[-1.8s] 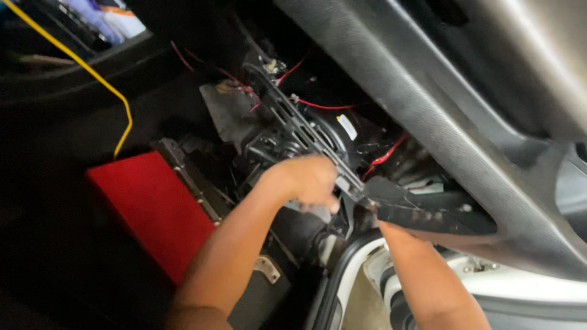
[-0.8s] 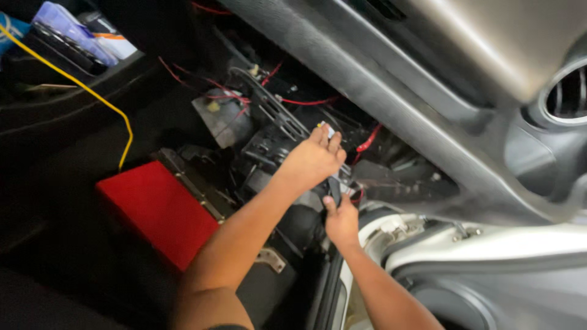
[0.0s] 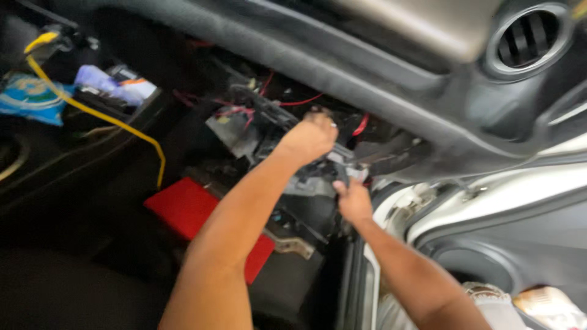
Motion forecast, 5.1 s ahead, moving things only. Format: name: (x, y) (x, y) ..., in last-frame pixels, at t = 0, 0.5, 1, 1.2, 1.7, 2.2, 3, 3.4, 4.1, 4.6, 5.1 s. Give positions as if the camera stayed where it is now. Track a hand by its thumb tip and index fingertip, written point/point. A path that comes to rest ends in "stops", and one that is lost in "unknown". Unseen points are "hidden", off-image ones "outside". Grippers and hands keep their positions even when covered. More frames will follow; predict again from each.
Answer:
black blower motor housing: (307, 165) (296, 151) (304, 150) (305, 149) (310, 154) (309, 157) (300, 154) (296, 154) (302, 161) stops
left hand: (326, 136)/(327, 119) (305, 131)/(290, 110) (306, 115)/(296, 128) (306, 119)/(290, 132) (303, 126)/(281, 141) (299, 129)/(282, 136) (262, 105)/(263, 120) (255, 146)/(248, 147) (279, 183)/(270, 188) (284, 193)/(281, 191) (271, 189)/(265, 185)
right hand: (336, 183)/(344, 181) (334, 183)/(342, 182) (327, 184)/(331, 188) (333, 188)/(334, 189) (335, 192)/(341, 183) (332, 198)/(344, 190) (333, 197)/(344, 192) (331, 195)/(344, 192) (348, 198)/(357, 195) (353, 200)/(362, 197) (348, 194)/(359, 193)

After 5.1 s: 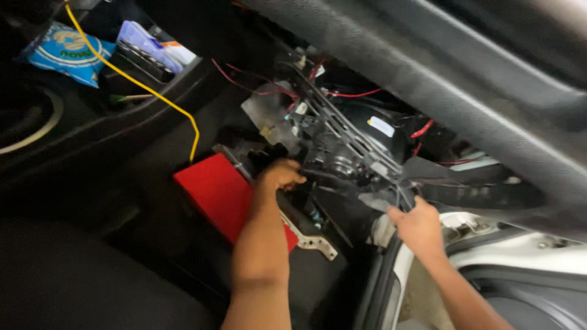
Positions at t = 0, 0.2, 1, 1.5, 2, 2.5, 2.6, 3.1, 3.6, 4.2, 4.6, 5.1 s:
black blower motor housing: (344, 156) (349, 161) (351, 170) (362, 168) (357, 165) (351, 164) (353, 169) (347, 159) (348, 157) (344, 157) (349, 156) (349, 156)
blue and black screwdriver: (316, 218) (316, 218) (316, 218) hidden hidden hidden (340, 222) (333, 301) (324, 290) (314, 278) (308, 271) (308, 271)
left hand: (304, 180)/(299, 174) (305, 180)/(300, 177) (319, 188)/(314, 186) (316, 173)/(314, 175) (319, 183)/(315, 181) (319, 177)/(312, 180) (319, 181)/(311, 184) (318, 177)/(311, 176) (320, 178)/(314, 176) (318, 180)/(312, 170) (323, 175)/(319, 170) (320, 173)/(317, 171)
right hand: (391, 207)/(404, 207) (397, 215)/(408, 213) (370, 256)/(368, 255) (323, 231)/(328, 226) (319, 232)/(328, 228) (328, 240)/(342, 237) (353, 250)/(359, 237) outside/(357, 305) (323, 228)/(336, 211) (302, 271)/(294, 256) (359, 231)/(373, 213) (368, 212)/(371, 216)

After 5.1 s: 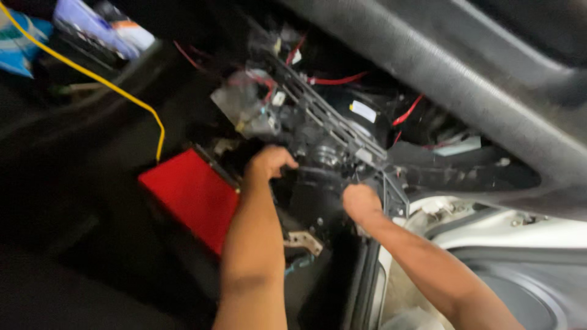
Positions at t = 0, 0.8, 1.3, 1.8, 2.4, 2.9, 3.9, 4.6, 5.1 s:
black blower motor housing: (327, 145) (326, 142) (316, 128) (315, 130) (320, 134) (316, 139) (314, 137) (312, 137) (303, 125)
left hand: (300, 163)/(296, 162) (273, 129)/(283, 151) (263, 87)/(271, 107) (269, 98)/(267, 112) (266, 108)/(266, 118) (266, 109)/(267, 121) (266, 118)/(265, 131) (256, 122)/(250, 134) (250, 110)/(247, 119)
right hand: (349, 200)/(351, 204) (376, 187)/(392, 185) (341, 184)/(358, 192) (343, 186)/(360, 194) (418, 140)/(416, 137) (408, 121)/(416, 116) (388, 118)/(390, 116) (375, 115)/(376, 114) (339, 173)/(347, 158)

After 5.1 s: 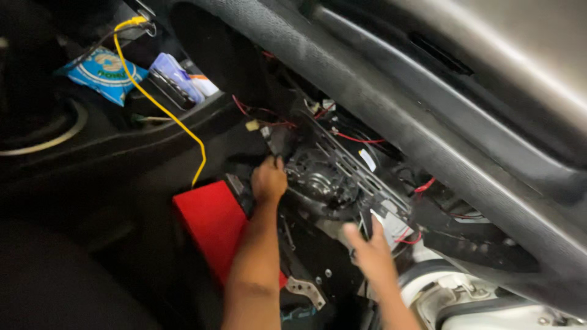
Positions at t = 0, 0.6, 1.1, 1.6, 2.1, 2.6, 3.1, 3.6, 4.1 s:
black blower motor housing: (326, 179) (330, 188) (326, 186) (326, 191) (321, 191) (321, 189) (326, 193) stops
red rectangular box: (216, 227) (216, 227) (216, 227) (216, 227) (216, 227) (216, 227) (216, 227) (236, 253) (238, 253)
long metal bracket: (298, 286) (298, 286) (298, 286) (298, 286) (292, 262) (329, 281) (361, 301) (353, 292) outside
left hand: (280, 158)/(276, 165) (288, 172)/(283, 182) (282, 170)/(269, 177) (283, 183)/(269, 187) (280, 188)/(269, 190) (278, 187)/(262, 186) (233, 248)/(207, 234) (262, 220)/(246, 197) (256, 211)/(240, 196)
right hand: (355, 230)/(365, 217) (363, 236)/(381, 221) (347, 265)/(369, 250) (307, 289)/(313, 278) (280, 281)/(287, 270) outside/(323, 313) (332, 320)/(329, 313) (345, 298)/(352, 304) outside

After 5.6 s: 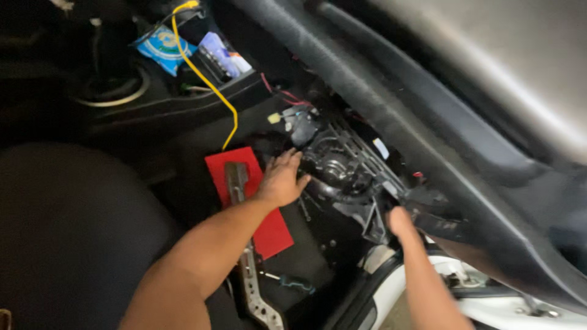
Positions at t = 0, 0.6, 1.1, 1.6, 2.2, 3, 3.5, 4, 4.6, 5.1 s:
black blower motor housing: (341, 165) (351, 160) (343, 156) (340, 150) (341, 155) (342, 154) (335, 154) (353, 175) (335, 187) (340, 189)
left hand: (307, 178)/(298, 153) (347, 155)/(333, 135) (350, 163)/(344, 140) (351, 163)/(343, 140) (344, 156)/(333, 144) (343, 160)/(332, 144) (323, 155)/(317, 154) (311, 168)/(304, 188) (298, 143)/(288, 134) (407, 176)/(356, 144)
right hand: (388, 203)/(390, 205) (358, 165)/(394, 155) (360, 175)/(390, 171) (366, 168)/(396, 163) (364, 165)/(395, 149) (383, 169)/(408, 160) (371, 170)/(389, 148) (389, 243)/(393, 241) (382, 275)/(383, 280) (371, 279)/(375, 279)

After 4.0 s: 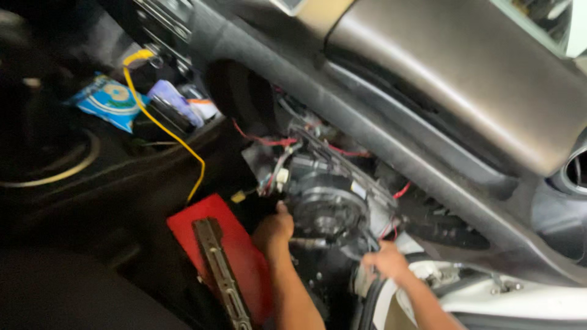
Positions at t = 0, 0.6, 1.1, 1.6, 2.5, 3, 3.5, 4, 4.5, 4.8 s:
black blower motor housing: (328, 204) (327, 223) (318, 219) (331, 249) (306, 237) (302, 238) (309, 239) (304, 230) (302, 228) (304, 247)
red rectangular box: (231, 257) (231, 257) (231, 257) (231, 257) (231, 257) (231, 257) (220, 265) (198, 271) (194, 266) (202, 268)
left hand: (280, 203)/(273, 224) (286, 184)/(268, 175) (374, 196)/(324, 173) (368, 207)/(337, 174) (275, 216)/(259, 235) (251, 253)/(257, 232) (213, 266)/(216, 262) (201, 258)/(200, 257) (200, 251)/(195, 252) (205, 245)/(201, 244)
right hand: (365, 260)/(367, 257) (367, 292)/(368, 297) (358, 299)/(361, 299) outside/(343, 319) (318, 316)/(318, 324) (320, 321)/(320, 329) (328, 320)/(328, 327) (316, 310)/(323, 319) (300, 303)/(301, 301) (310, 328)/(319, 319)

